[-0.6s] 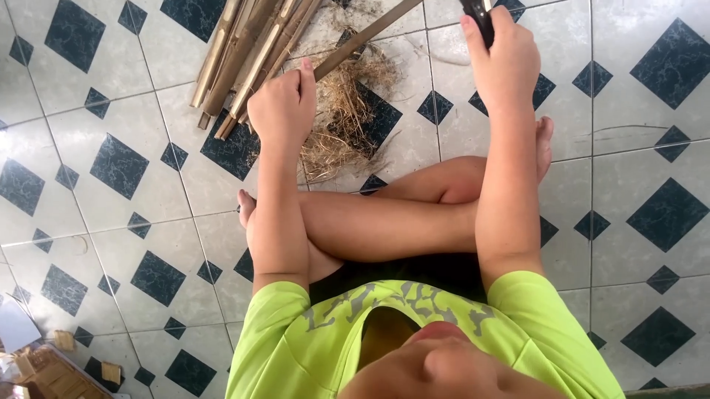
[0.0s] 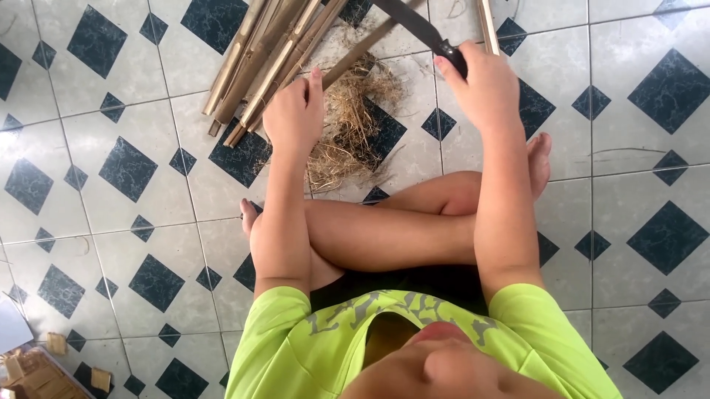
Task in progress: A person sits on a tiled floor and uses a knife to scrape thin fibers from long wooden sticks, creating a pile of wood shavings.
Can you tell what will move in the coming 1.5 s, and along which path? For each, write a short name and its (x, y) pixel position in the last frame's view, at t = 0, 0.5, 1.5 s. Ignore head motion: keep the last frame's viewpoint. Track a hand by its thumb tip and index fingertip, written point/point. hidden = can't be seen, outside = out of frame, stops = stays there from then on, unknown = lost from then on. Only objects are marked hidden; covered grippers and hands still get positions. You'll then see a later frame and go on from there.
long flat bamboo strip: (366, 43) (347, 47) (346, 57)
left hand: (316, 71)/(314, 110) (312, 71)/(312, 104) (336, 79)/(319, 110)
right hand: (440, 62)/(456, 63) (431, 59)/(451, 60) (421, 54)/(443, 69)

